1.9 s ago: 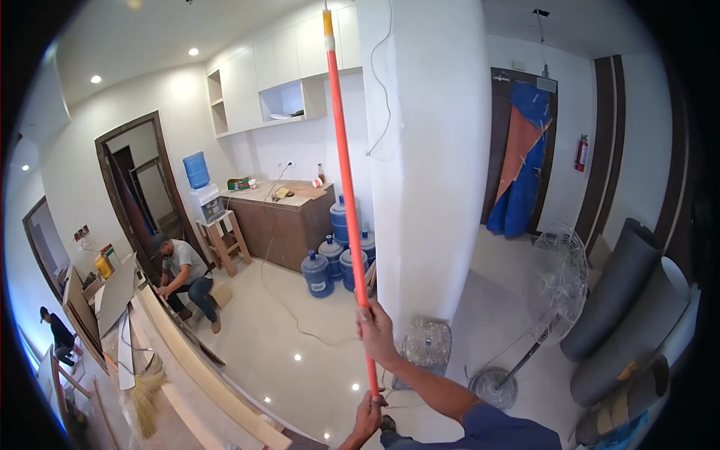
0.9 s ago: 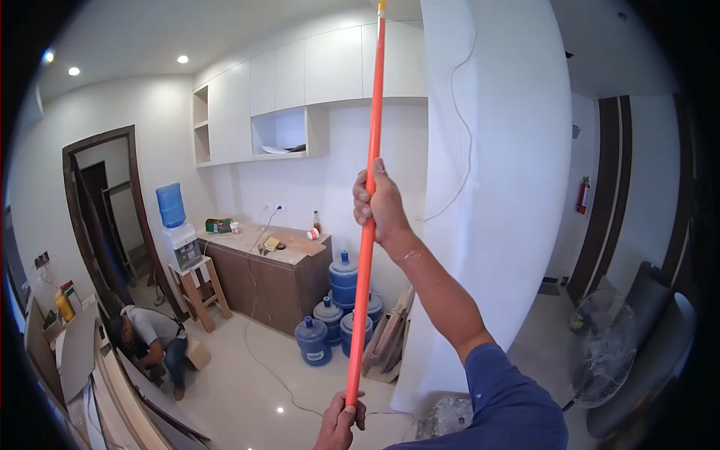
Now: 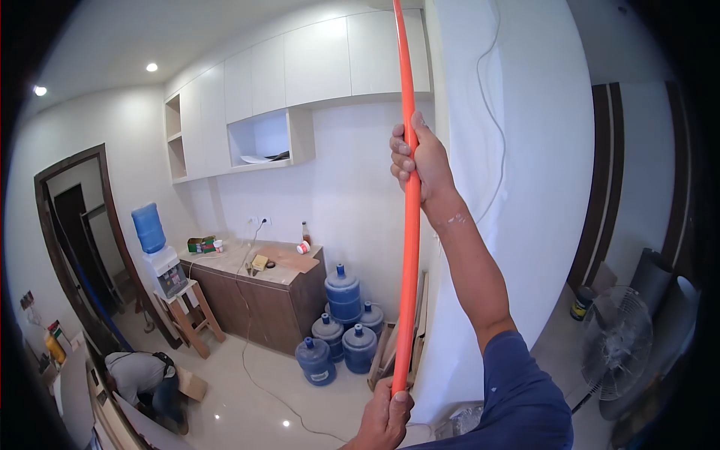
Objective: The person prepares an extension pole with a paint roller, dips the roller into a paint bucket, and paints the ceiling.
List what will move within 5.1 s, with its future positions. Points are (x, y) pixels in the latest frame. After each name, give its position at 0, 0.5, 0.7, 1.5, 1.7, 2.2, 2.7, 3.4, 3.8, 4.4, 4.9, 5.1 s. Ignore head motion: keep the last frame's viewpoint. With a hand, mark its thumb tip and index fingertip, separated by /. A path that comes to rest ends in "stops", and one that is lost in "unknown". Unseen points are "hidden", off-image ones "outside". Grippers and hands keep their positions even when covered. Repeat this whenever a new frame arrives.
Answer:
paint roller on orange extension pole: (411, 152) (426, 140) (429, 136) (428, 146) (430, 151) (431, 148) (432, 137) (425, 135) (401, 138) (372, 159) (379, 143) (389, 133)
left hand: (401, 393)/(406, 388) (431, 285)/(432, 292) (438, 269)/(439, 276) (412, 411)/(413, 402) (412, 422)/(414, 411) (425, 372)/(425, 368) (437, 290)/(441, 295) (428, 285)/(431, 290) (386, 381)/(392, 378) outside/(364, 445) (365, 356)/(371, 357) (378, 300)/(386, 306)
right hand: (420, 112)/(400, 133) (426, 92)/(410, 103) (427, 89)/(412, 100) (440, 145)/(415, 172) (445, 151)/(417, 180) (437, 126)/(420, 148) (431, 98)/(421, 113) (425, 97)/(414, 110) (407, 124)/(390, 148) (378, 159)/(353, 195) (388, 101)/(372, 120) (394, 92)/(381, 107)

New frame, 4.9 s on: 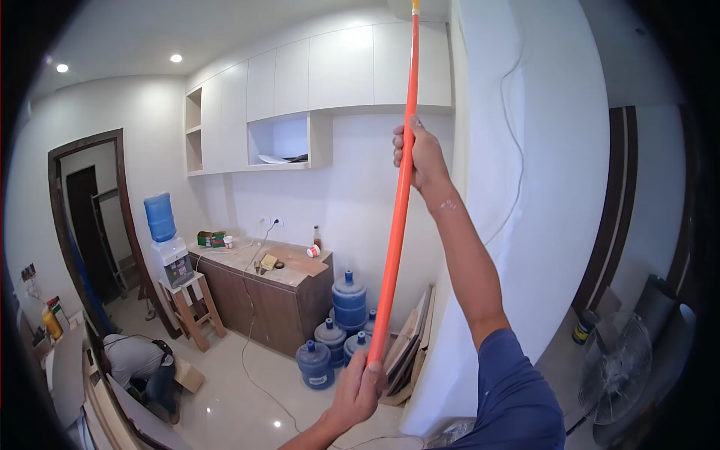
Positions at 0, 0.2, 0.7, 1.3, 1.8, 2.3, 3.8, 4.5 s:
paint roller on orange extension pole: (406, 155) (414, 146) (417, 144) (387, 148) (354, 168) (358, 169) (334, 148) (281, 160)
left hand: (375, 361)/(381, 362) (393, 307)/(399, 314) (402, 270)/(407, 279) (360, 384)/(365, 382) (327, 442)/(338, 435) (334, 401)/(344, 400) (309, 413)/(321, 410) (270, 441)/(286, 437)
right hand: (415, 115)/(399, 132) (420, 106)/(407, 120) (422, 104)/(410, 117) (390, 147)/(375, 170) (356, 175)/(334, 207) (367, 134)/(350, 158) (333, 144)/(323, 174) (277, 157)/(270, 192)

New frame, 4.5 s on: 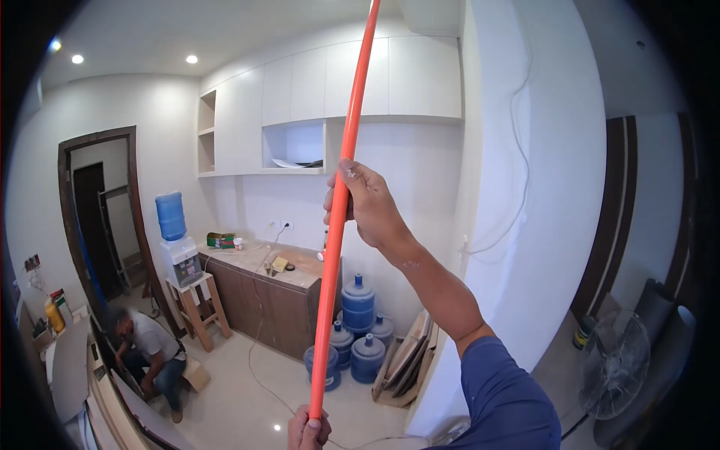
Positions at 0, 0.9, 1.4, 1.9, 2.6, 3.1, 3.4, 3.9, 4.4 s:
paint roller on orange extension pole: (347, 160) (392, 148) (392, 149) (350, 154) (365, 163) (415, 152) (423, 146) (420, 149) (397, 159)
left hand: (314, 420)/(324, 418) (370, 260)/(375, 267) (370, 269)/(375, 277) (317, 373)/(324, 374) (325, 413)/(334, 411) (394, 302)/(400, 310) (414, 253)/(418, 262) (408, 254)/(414, 264) (368, 355)/(374, 357)
right hand: (347, 157)/(334, 186) (395, 119)/(387, 131) (392, 123)/(386, 137) (346, 152)/(340, 172) (365, 153)/(354, 180) (414, 115)/(404, 130) (421, 110)/(412, 121) (417, 113)/(409, 125) (396, 133)/(385, 152)

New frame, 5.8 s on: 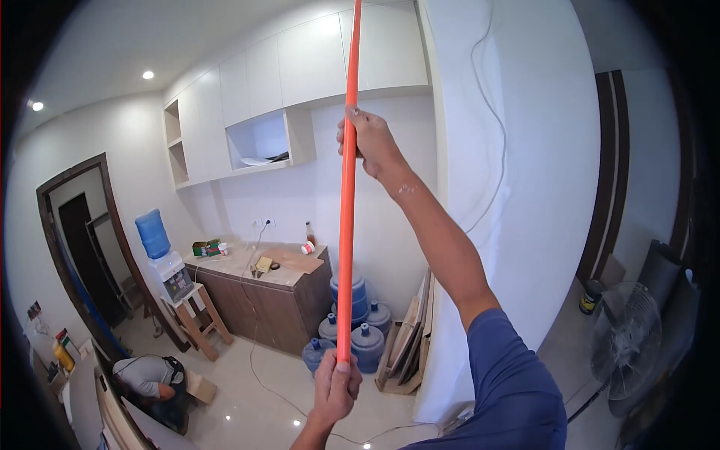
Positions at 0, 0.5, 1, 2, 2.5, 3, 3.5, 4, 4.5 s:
paint roller on orange extension pole: (350, 146) (382, 135) (385, 134) (336, 171) (386, 157) (400, 129) (402, 120) (409, 142) (412, 182)
left hand: (343, 362)/(353, 362) (376, 272)/(382, 278) (379, 286)/(386, 294) outside (375, 438)/(381, 431) (399, 295)/(402, 303) (402, 265)/(404, 277) (403, 402)/(407, 398) outside
right hand: (350, 105)/(342, 127) (379, 93)/(371, 108) (380, 97)/(373, 112) (337, 157)/(317, 201) (384, 94)/(369, 127) (399, 79)/(389, 98) (400, 76)/(391, 91) (405, 93)/(394, 116) (413, 141)/(390, 188)

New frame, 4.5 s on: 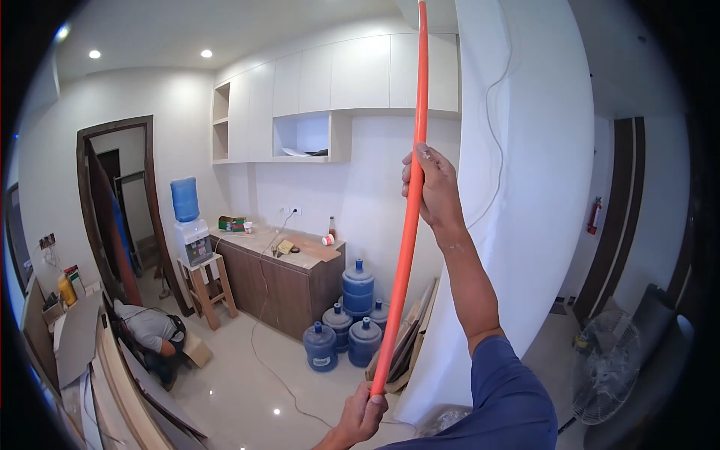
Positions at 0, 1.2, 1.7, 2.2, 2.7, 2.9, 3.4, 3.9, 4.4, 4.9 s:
paint roller on orange extension pole: (419, 160) (429, 154) (430, 147) (431, 146) (430, 147) (426, 151) (421, 165) (435, 160) (426, 145) (427, 139)
left hand: (377, 395)/(381, 393) (405, 312)/(408, 316) (417, 244)/(418, 252) (419, 234)/(421, 244) (411, 290)/(413, 295) (394, 334)/(400, 337) (361, 438)/(372, 431) (390, 421)/(393, 410) (397, 295)/(400, 301) (411, 225)/(412, 234)
right hand: (422, 142)/(408, 164) (436, 119)/(428, 132) (437, 108)/(432, 117) (438, 105)/(433, 113) (435, 103)/(429, 115) (432, 99)/(425, 114) (426, 101)/(414, 124) (439, 105)/(425, 126) (431, 105)/(423, 118) (434, 100)/(427, 107)

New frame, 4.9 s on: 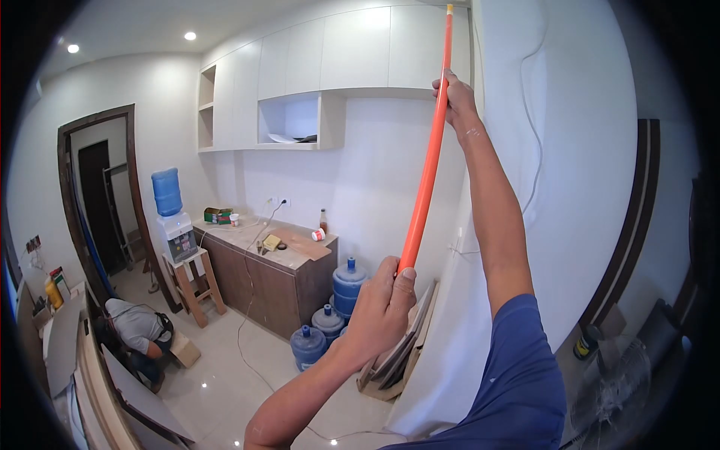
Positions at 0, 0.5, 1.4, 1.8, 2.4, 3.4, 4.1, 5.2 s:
paint roller on orange extension pole: (439, 121) (428, 124) (458, 144) (422, 206) (420, 282) outside hidden hidden
left hand: (411, 266)/(410, 277) (379, 339)/(383, 340) outside outside outside unknown
right hand: (447, 69)/(437, 79) (433, 76)/(423, 93) (475, 83)/(417, 154) (435, 389)/(400, 415) outside unknown

